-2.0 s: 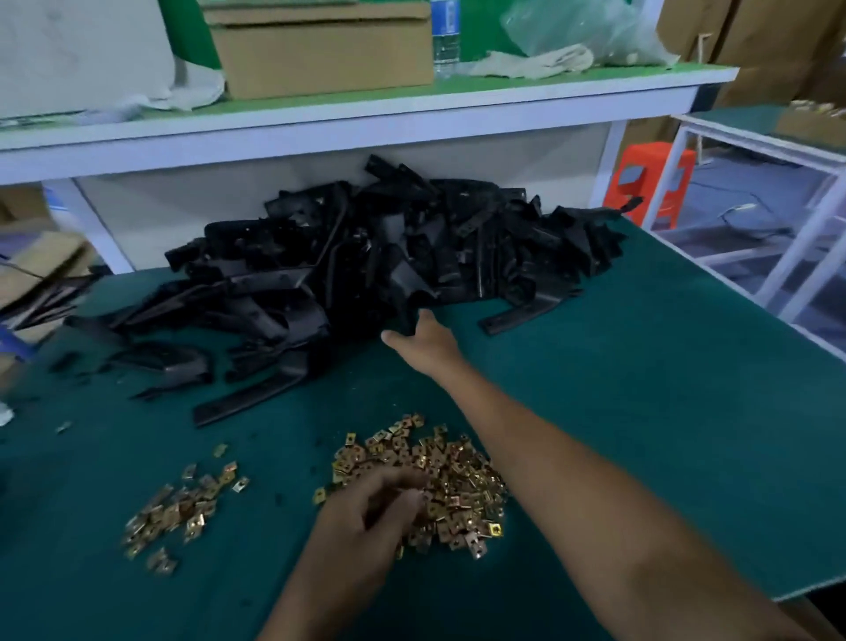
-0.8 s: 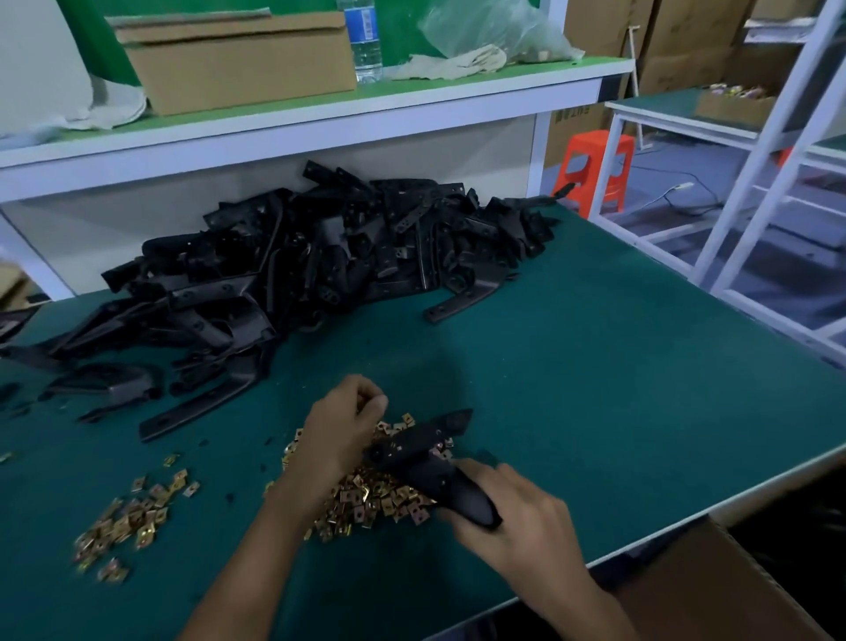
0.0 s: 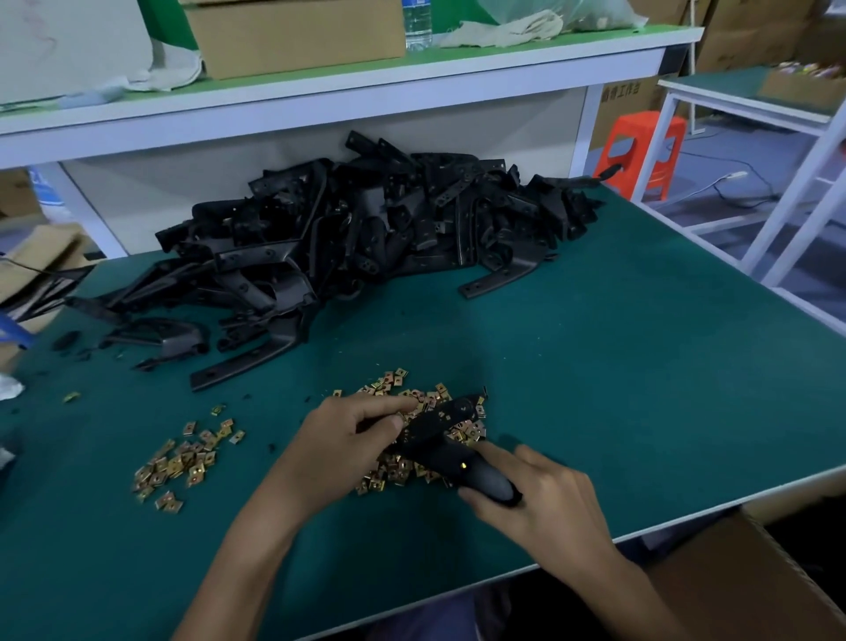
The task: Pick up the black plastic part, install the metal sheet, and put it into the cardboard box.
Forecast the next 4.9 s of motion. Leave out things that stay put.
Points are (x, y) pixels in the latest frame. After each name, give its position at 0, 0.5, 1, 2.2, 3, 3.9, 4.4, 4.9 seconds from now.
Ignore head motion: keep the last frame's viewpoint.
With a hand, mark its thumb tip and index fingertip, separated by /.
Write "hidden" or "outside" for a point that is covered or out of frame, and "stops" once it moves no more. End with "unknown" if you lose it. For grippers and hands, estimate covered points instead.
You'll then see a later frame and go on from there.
black plastic part: (509, 272) (509, 272) (509, 272) (509, 272) (509, 272) (509, 272) (518, 264) (531, 273)
brass metal clip: hidden hidden hidden (439, 395) (442, 413) hidden hidden hidden
left hand: (397, 414)/(425, 403) (398, 419)/(420, 406) (426, 430)/(428, 394) (429, 390)/(449, 388) (440, 412)/(458, 398) (451, 412)/(442, 376) (383, 418)/(397, 385) (446, 375)/(443, 372)
right hand: (466, 492)/(472, 450) (466, 494)/(468, 453) (469, 487)/(476, 439) (468, 486)/(474, 446) (461, 498)/(466, 456) outside (471, 287)/(477, 272) (528, 309)/(524, 298)

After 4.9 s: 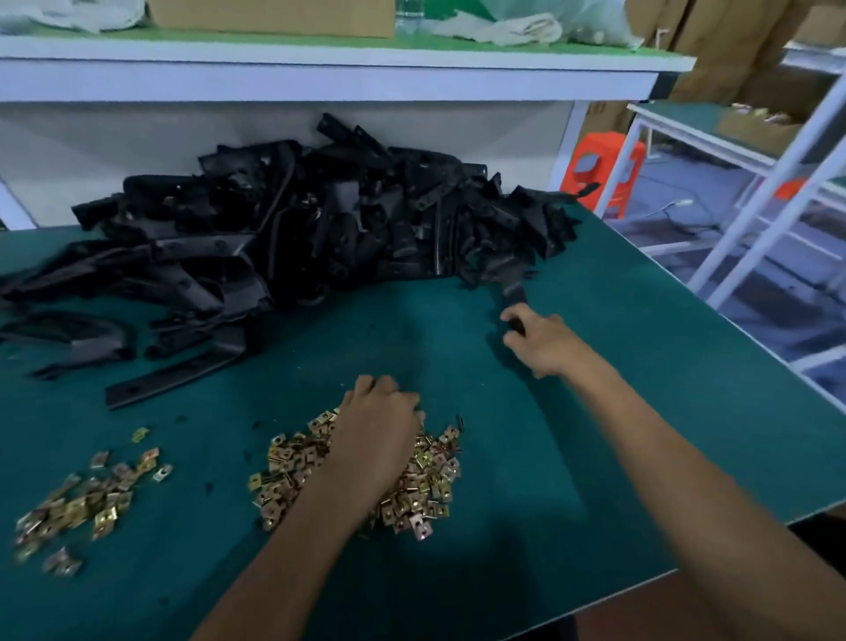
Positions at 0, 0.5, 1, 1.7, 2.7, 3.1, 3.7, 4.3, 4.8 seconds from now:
black plastic part: (510, 288) (510, 370) (468, 405) (457, 416) (447, 425) (458, 414) (473, 406) (459, 416) (452, 420)
brass metal clip: hidden hidden (412, 422) (407, 439) (411, 450) (417, 439) (431, 413) (415, 437) (413, 438)
left hand: (421, 403)/(418, 397) (417, 406)/(411, 409) (405, 423)/(424, 421) (408, 434)/(404, 412) (414, 451)/(410, 420) (417, 428)/(423, 415) (375, 394)/(369, 393) (400, 386)/(418, 371) (390, 388)/(395, 374)
right hand: (510, 331)/(506, 318) (530, 435)/(540, 446) (501, 471)/(517, 482) (490, 479)/(510, 489) (470, 481)/(508, 497) (485, 476)/(517, 495) (492, 459)/(521, 490) (488, 476)/(515, 496) (476, 475)/(485, 458)

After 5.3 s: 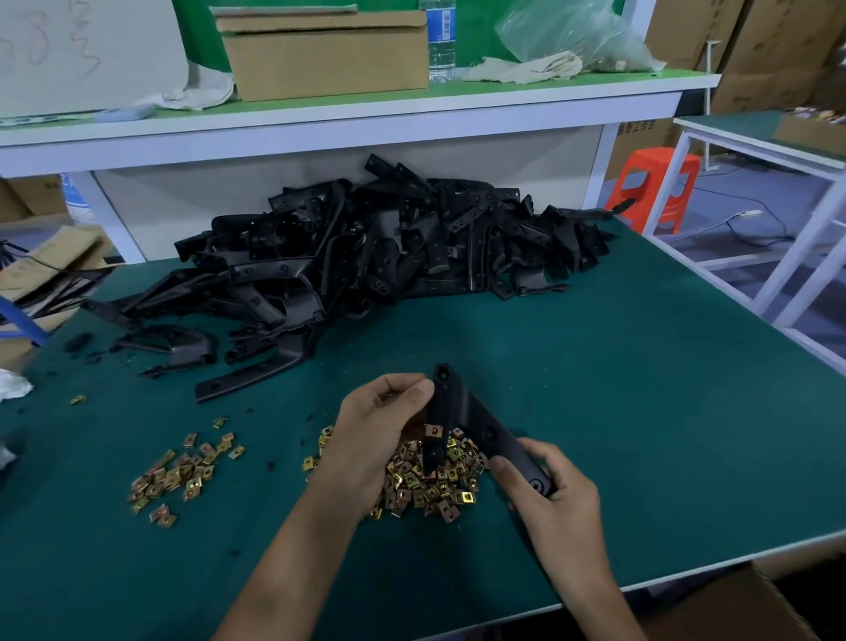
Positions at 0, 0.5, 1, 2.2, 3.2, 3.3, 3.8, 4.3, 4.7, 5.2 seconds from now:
black plastic part: hidden hidden hidden hidden (277, 264) (290, 250) (475, 442) (504, 428) (505, 432) (485, 432)
left hand: (430, 387)/(429, 383) (424, 389)/(429, 385) (441, 390)/(421, 383) (443, 414)/(431, 382) (276, 262)/(273, 262) (290, 255)/(287, 253) (440, 401)/(451, 398) (414, 426)/(413, 415) (417, 441)/(404, 453) (402, 435)/(405, 424)
right hand: (496, 468)/(501, 449) (478, 476)/(497, 459) (491, 477)/(507, 451) outside (518, 470)/(522, 455) (512, 470)/(524, 451) (510, 489)/(554, 442) (502, 479)/(526, 447) (499, 476)/(520, 460) (486, 486)/(508, 455)

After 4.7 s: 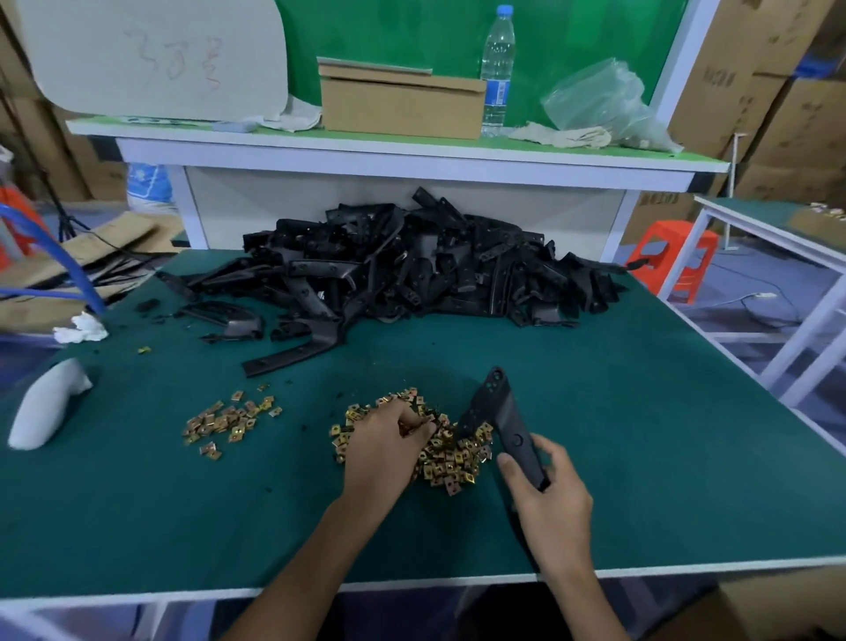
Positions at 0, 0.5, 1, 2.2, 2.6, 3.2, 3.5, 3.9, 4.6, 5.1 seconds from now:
black plastic part: (509, 423) (492, 421) (490, 435) (481, 440) (489, 434) (498, 426) (495, 428) (491, 429) (483, 435) (481, 435)
brass metal clip: (431, 422) (428, 406) (439, 422) (440, 440) (448, 433) (458, 425) (453, 431) (448, 430) (443, 439) (441, 440)
left hand: (432, 422)/(419, 429) (425, 405)/(428, 398) (431, 423)/(443, 414) (446, 442)/(453, 431) (475, 436)/(458, 437) (377, 399)/(378, 397) (391, 383)/(392, 385) (449, 400)/(454, 393) stops
right hand: (499, 461)/(519, 447) (486, 466)/(509, 443) (488, 475)/(508, 450) (478, 482)/(495, 453) (482, 479)/(503, 450) (490, 471)/(513, 449) (488, 475)/(508, 451) (486, 473)/(505, 450) (482, 478)/(498, 455) (481, 478)/(495, 453)

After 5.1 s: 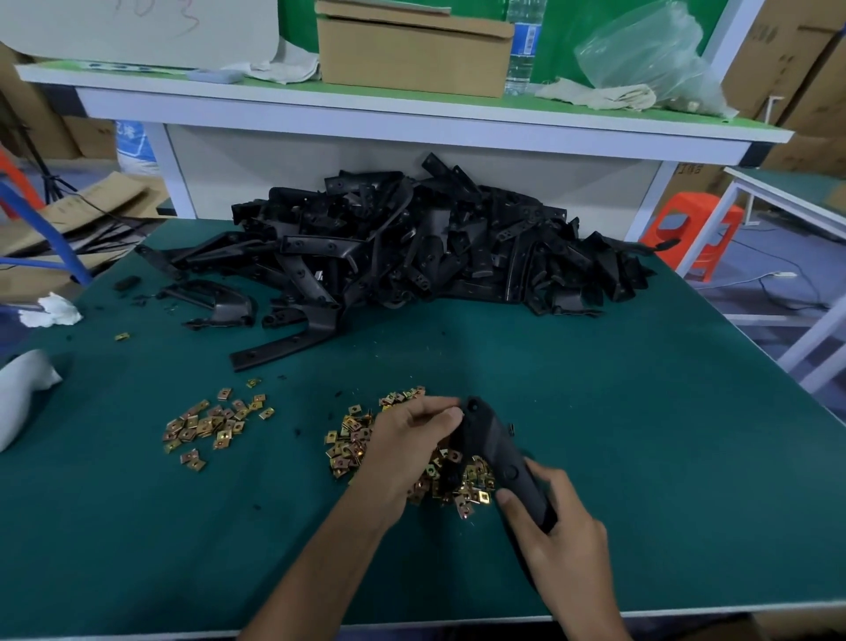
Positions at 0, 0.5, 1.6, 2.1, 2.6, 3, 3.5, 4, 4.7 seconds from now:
black plastic part: (500, 452) (510, 446) (507, 443) (717, 524) hidden hidden hidden hidden hidden
black plastic part: (291, 344) (291, 344) (291, 344) (291, 344) (291, 344) (291, 344) (312, 341) (425, 368) (537, 424)
brass metal clip: (453, 456) (466, 445) hidden (662, 473) hidden hidden hidden hidden hidden
brass metal clip: (460, 410) (468, 407) (466, 406) (710, 460) hidden hidden hidden hidden hidden
left hand: (457, 412)/(464, 403) (466, 407)/(468, 398) (485, 412)/(473, 403) (493, 446)/(486, 425) (511, 452)/(513, 440) (336, 360)/(323, 337) (304, 363)/(286, 349) (439, 391)/(430, 390) (424, 423)/(408, 395)
right hand: (498, 502)/(515, 474) (505, 496)/(524, 472) (515, 496)/(516, 471) (693, 585)/(680, 576) (797, 639)/(805, 621) (535, 498)/(544, 484) (523, 512)/(526, 506) (515, 494)/(522, 476) (523, 488)/(527, 478)

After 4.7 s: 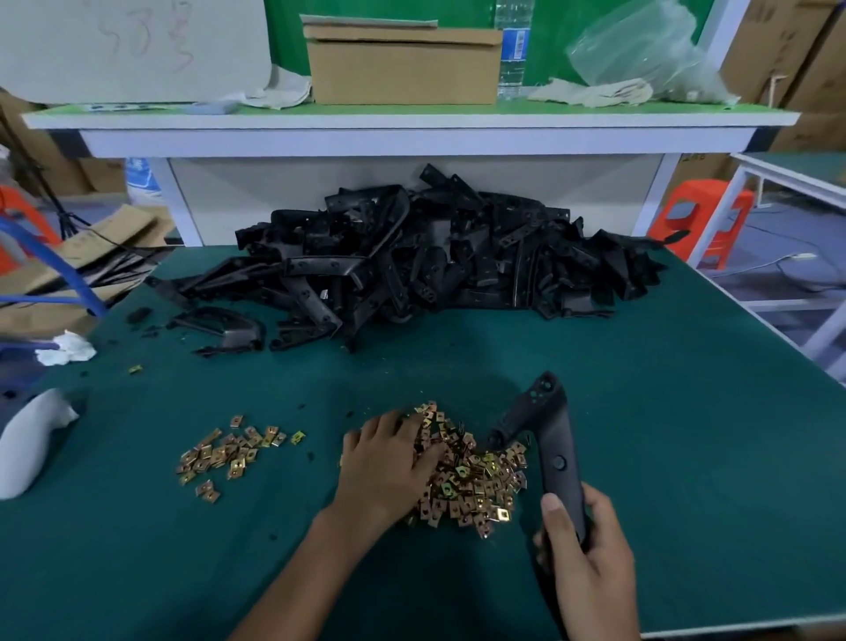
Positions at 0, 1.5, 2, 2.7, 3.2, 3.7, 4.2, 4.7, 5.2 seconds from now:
black plastic part: (553, 439) (525, 458) (523, 464) (508, 470) (498, 470) (499, 467) (506, 473) stops
brass metal clip: hidden (447, 429) (459, 446) (453, 452) (446, 452) (442, 445) (441, 447) (443, 449) (445, 457)
left hand: (438, 438)/(420, 409) (444, 429)/(456, 422) (457, 449)/(466, 437) (452, 452)/(454, 448) (445, 456)/(447, 447) (437, 443)/(442, 438) (439, 449)/(448, 448) (441, 453)/(448, 452) (440, 460)/(446, 456)
right hand: (544, 503)/(547, 492) (527, 510)/(531, 496) (526, 512)/(529, 501) (517, 523)/(522, 507) (511, 522)/(519, 505) (511, 517)/(511, 502) (511, 513)/(513, 508) stops

